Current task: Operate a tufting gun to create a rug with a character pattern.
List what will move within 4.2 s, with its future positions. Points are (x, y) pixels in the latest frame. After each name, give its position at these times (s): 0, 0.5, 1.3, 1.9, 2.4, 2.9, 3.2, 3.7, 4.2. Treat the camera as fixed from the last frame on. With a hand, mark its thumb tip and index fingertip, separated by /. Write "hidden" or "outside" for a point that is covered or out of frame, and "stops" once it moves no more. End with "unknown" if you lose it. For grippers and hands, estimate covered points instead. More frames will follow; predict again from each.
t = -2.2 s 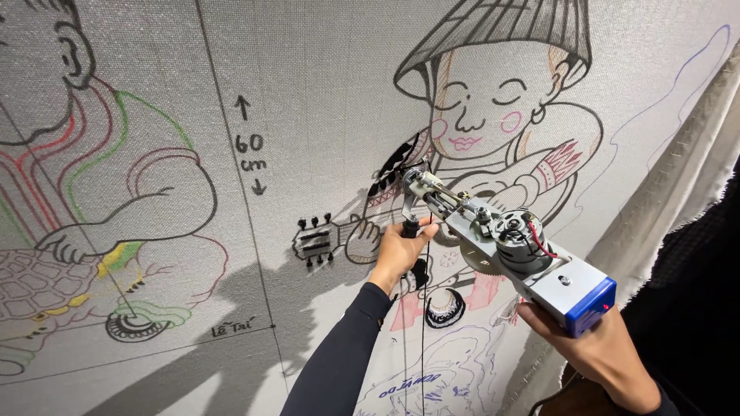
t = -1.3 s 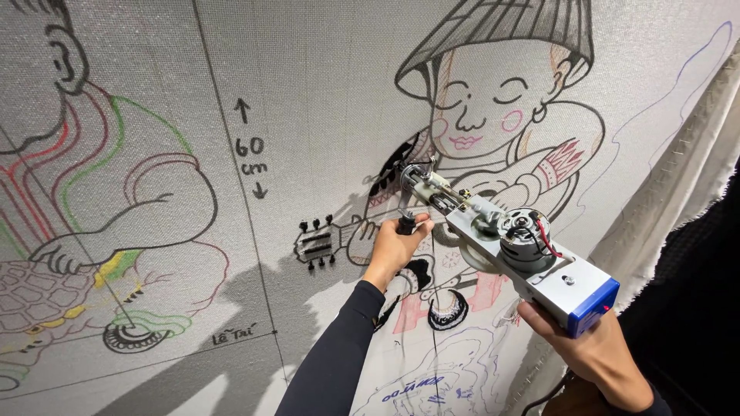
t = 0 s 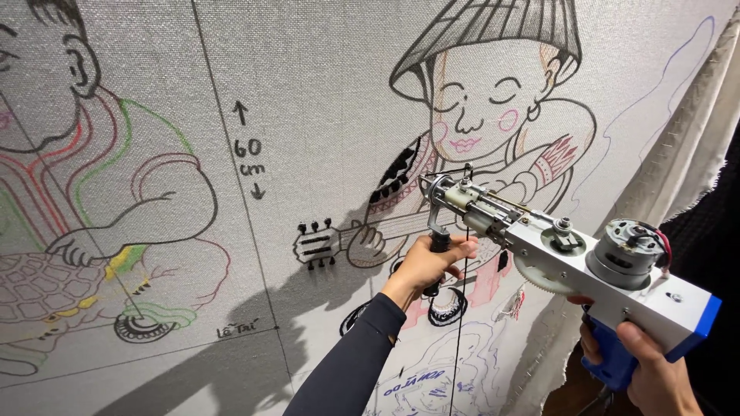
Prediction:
silver and blue tufting gun: (571, 263) (562, 261) (525, 243) (514, 242) (515, 241) (531, 247) (583, 260) (599, 255) (609, 253)
left hand: (470, 248)/(471, 248) (464, 249)/(468, 248) (449, 232)/(451, 229) (445, 228)/(446, 223) (443, 227)/(443, 222) (449, 232)/(448, 220) (472, 244)/(477, 241) (482, 241)/(480, 241) (423, 194)/(412, 195)
right hand: (620, 322)/(596, 285) (608, 314)/(582, 285) (555, 300)/(555, 292) (532, 301)/(549, 290) (532, 304)/(551, 300) (553, 304)/(562, 299) (636, 318)/(601, 285) (664, 318)/(613, 278) (681, 309)/(624, 271)

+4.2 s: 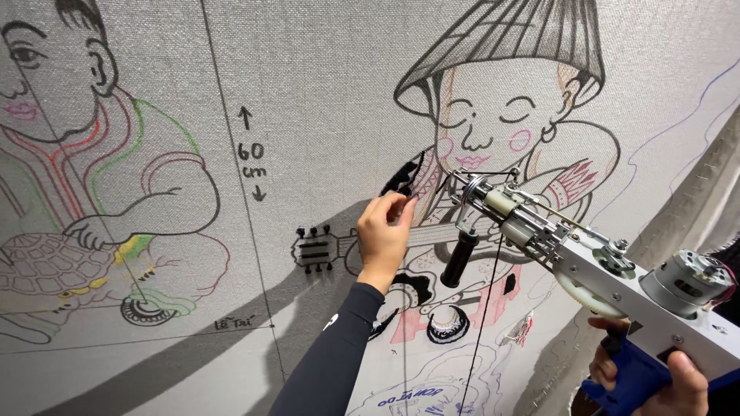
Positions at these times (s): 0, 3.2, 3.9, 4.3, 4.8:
silver and blue tufting gun: (610, 283) (488, 322) (382, 317) (392, 320) (394, 326)
left hand: (417, 202)/(407, 202) (401, 325)/(405, 322) (320, 347)/(327, 346) (327, 344)/(337, 345) (327, 350)/(326, 357)
right hand: (679, 353)/(629, 304) (642, 364)/(536, 338) (408, 216)/(408, 203) (393, 210)/(400, 204) (405, 226)/(415, 213)

